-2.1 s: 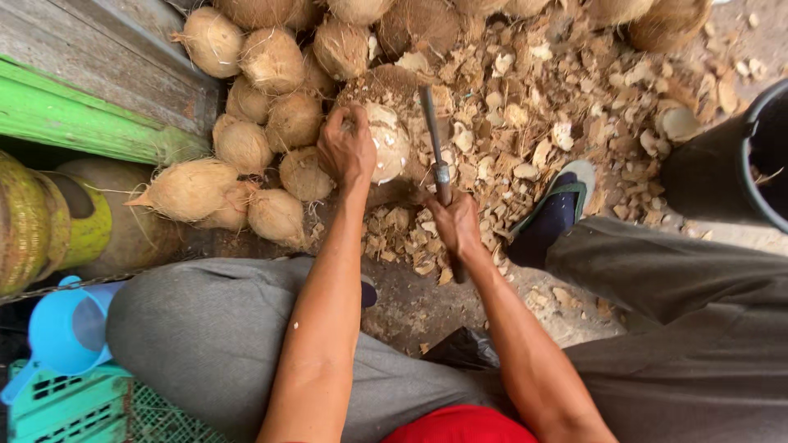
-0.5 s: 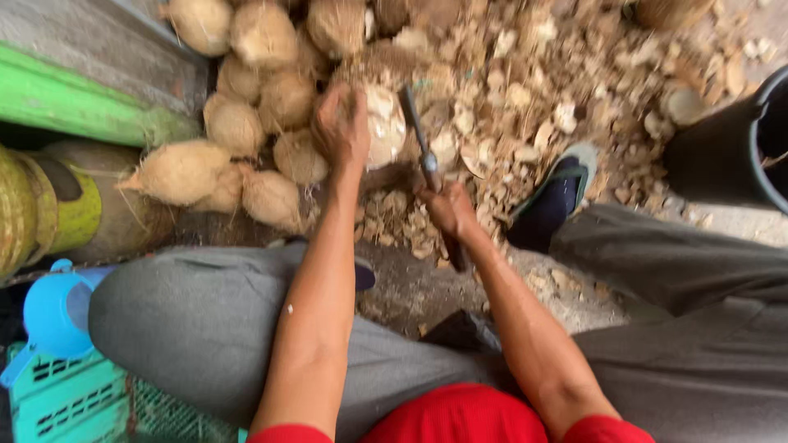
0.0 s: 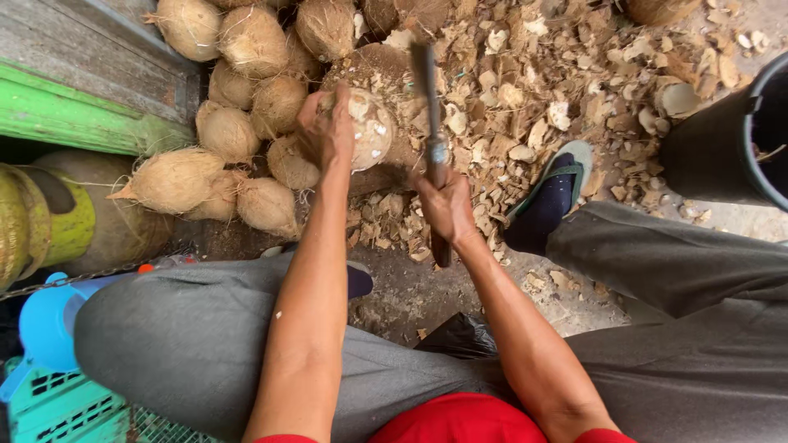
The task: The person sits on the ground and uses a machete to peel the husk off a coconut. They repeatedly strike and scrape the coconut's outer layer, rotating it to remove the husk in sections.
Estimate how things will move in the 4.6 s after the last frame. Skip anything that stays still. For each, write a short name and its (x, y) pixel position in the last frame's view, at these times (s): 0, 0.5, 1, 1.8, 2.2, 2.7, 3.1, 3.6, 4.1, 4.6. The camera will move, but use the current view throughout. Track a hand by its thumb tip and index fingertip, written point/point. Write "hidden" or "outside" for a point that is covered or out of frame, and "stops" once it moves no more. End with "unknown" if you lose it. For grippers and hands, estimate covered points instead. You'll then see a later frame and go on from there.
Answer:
partly shelled coconut: (358, 129) (359, 124) (366, 116) (360, 119) (352, 100) (365, 127) (360, 134) (362, 144) (361, 122) (363, 136)
machete with wooden handle: (437, 154) (413, 165) (449, 135) (413, 165) (424, 147) (446, 156) (419, 170) (420, 174) (425, 140) (434, 153)
left hand: (339, 81)/(335, 94) (333, 86)/(337, 104) (338, 75)/(339, 98) (339, 75)/(338, 93) (379, 96)/(307, 86) (343, 86)/(342, 98) (337, 89)/(345, 104) (336, 96)/(351, 109) stops
right hand: (419, 172)/(431, 188) (400, 195)/(404, 196) (416, 167)/(419, 186) (403, 192)/(404, 173) (409, 180)/(415, 190) (430, 185)/(440, 195) (409, 188)/(419, 208) (404, 189)/(414, 206) (414, 185)/(424, 203) (413, 186)/(419, 202)

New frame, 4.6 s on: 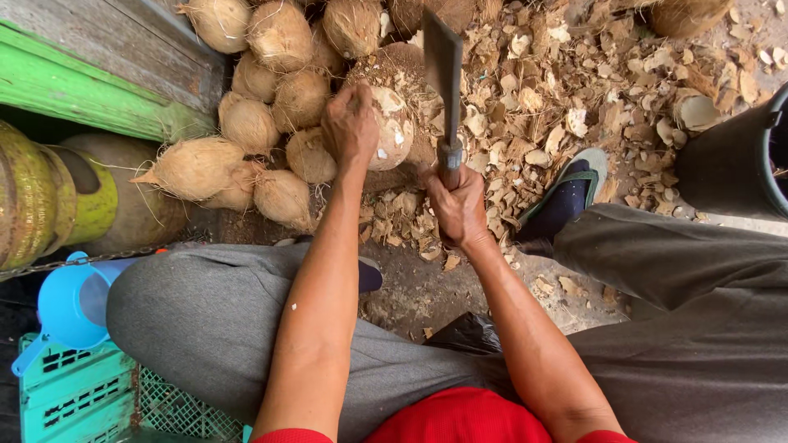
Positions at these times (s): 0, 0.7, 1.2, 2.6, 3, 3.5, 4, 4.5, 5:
machete with wooden handle: (449, 148) (443, 137) (436, 159) (426, 175) (430, 170) (443, 161) (449, 156) (436, 180) (452, 162)
left hand: (360, 85)/(367, 104) (364, 85)/(369, 100) (360, 87)/(366, 104) (355, 80)/(363, 106) (403, 124)/(344, 75) (374, 95)/(347, 102) (361, 96)/(339, 116) (368, 98)/(354, 114) (377, 91)/(354, 100)
right hand: (426, 180)/(432, 195) (423, 174)/(435, 194) (420, 177)/(428, 196) (415, 198)/(415, 203) (414, 192)/(417, 204) (425, 187)/(430, 200) (429, 189)/(430, 203) (425, 196)/(433, 204) (430, 186)/(434, 198)

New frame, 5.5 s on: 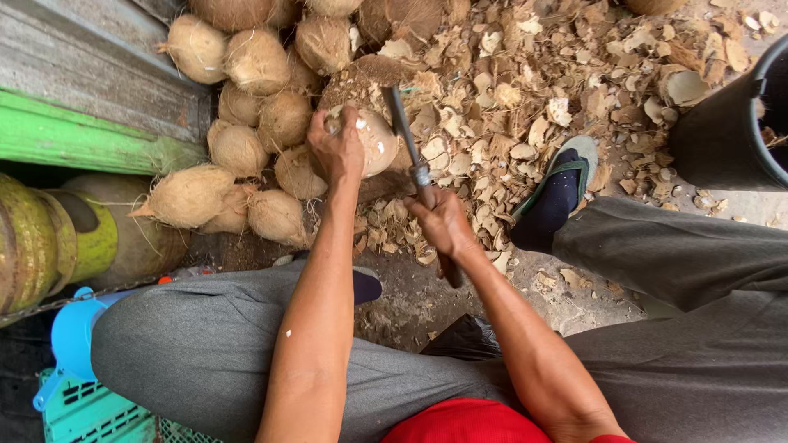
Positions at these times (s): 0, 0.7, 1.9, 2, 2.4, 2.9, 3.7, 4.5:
partly shelled coconut: (362, 143) (360, 149) (348, 159) (348, 149) (347, 147) (350, 149) (347, 151) (354, 145)
left hand: (350, 104)/(333, 113) (372, 125)/(331, 116) (321, 122)/(333, 124) (325, 124)/(323, 134) (324, 116)/(328, 120) (330, 114)/(334, 119) (320, 119)/(324, 127) (335, 109)/(325, 125)

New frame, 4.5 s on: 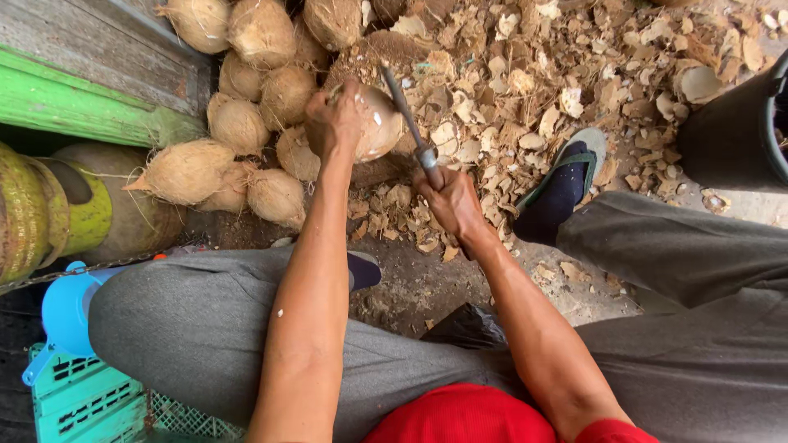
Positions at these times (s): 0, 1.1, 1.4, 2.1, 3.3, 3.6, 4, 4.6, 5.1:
machete with wooden handle: (426, 160) (428, 180) (430, 161) (440, 157) (428, 164) (438, 142) (439, 135) (420, 159) (419, 168)
left hand: (348, 82)/(335, 99) (340, 94)/(336, 122) (337, 94)/(334, 115) (344, 103)/(334, 116) (338, 100)/(331, 102) (327, 91)/(343, 98) (341, 95)/(341, 98) (343, 96)/(348, 102) (337, 98)/(338, 100)
right hand: (419, 182)/(432, 202) (410, 199)/(427, 216) (412, 186)/(428, 207) (413, 179)/(426, 199) (413, 192)/(428, 204) (414, 175)/(427, 193) (412, 172)/(416, 185) (401, 184)/(412, 202) (412, 191)/(422, 200)

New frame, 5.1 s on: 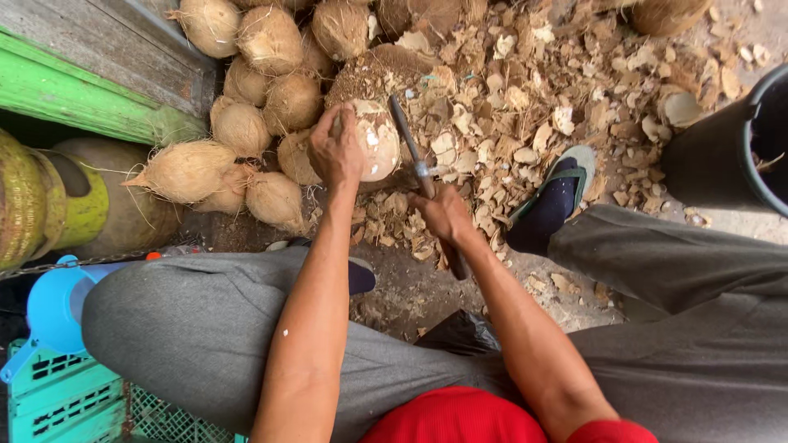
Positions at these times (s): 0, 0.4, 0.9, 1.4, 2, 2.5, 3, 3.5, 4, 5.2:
partly shelled coconut: (366, 140) (365, 142) (371, 140) (367, 140) (368, 140) (358, 124) (374, 127) (374, 139) (373, 133) (366, 132)
machete with wooden handle: (422, 175) (424, 173) (431, 174) (439, 161) (419, 171) (434, 155) (431, 159) (430, 169) (419, 172) (418, 174)
left hand: (345, 103)/(345, 106) (345, 108)/(343, 113) (343, 101)/(339, 112) (342, 102)/(340, 108) (351, 98)/(333, 110) (373, 116)/(330, 92) (358, 113)/(346, 113) (359, 111)/(343, 110) (358, 109)/(339, 107) (351, 106)/(339, 115)
right hand: (415, 197)/(424, 206) (413, 201)/(422, 214) (414, 198)/(421, 209) (422, 183)/(424, 193) (415, 184)/(427, 204) (423, 187)/(425, 200) (418, 183)/(428, 203) (422, 184)/(424, 201) (417, 191)/(427, 209) (413, 191)/(418, 205)

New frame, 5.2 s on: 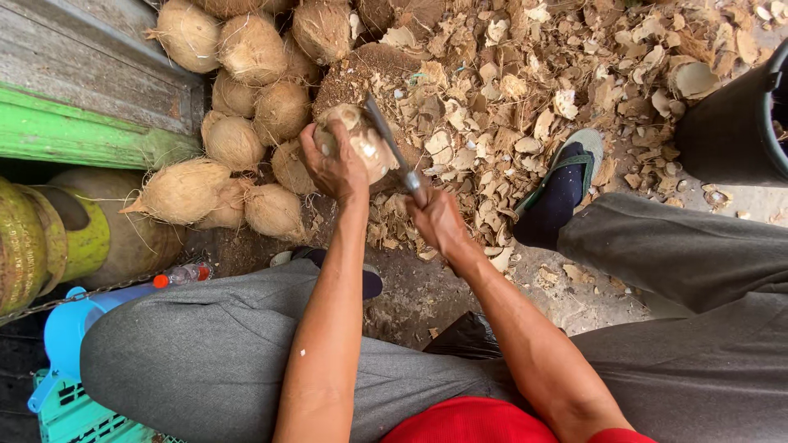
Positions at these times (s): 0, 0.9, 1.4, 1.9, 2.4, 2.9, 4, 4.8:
machete with wooden handle: (411, 181) (420, 174) (427, 173) (423, 180) (436, 175) (423, 183) (417, 189) (423, 177)
left hand: (334, 119)/(324, 128) (374, 131)/(313, 104) (338, 111)/(333, 110) (350, 115)/(346, 111) (359, 128)/(326, 114) (347, 131)/(319, 120) (348, 137)/(326, 118) (343, 123)/(332, 118)
right hand: (407, 199)/(414, 212) (410, 198)/(420, 207) (415, 190)/(427, 207) (412, 196)/(417, 213) (424, 209)/(431, 219) (413, 205)/(430, 215) (408, 209)/(427, 225) (405, 191)/(415, 211)

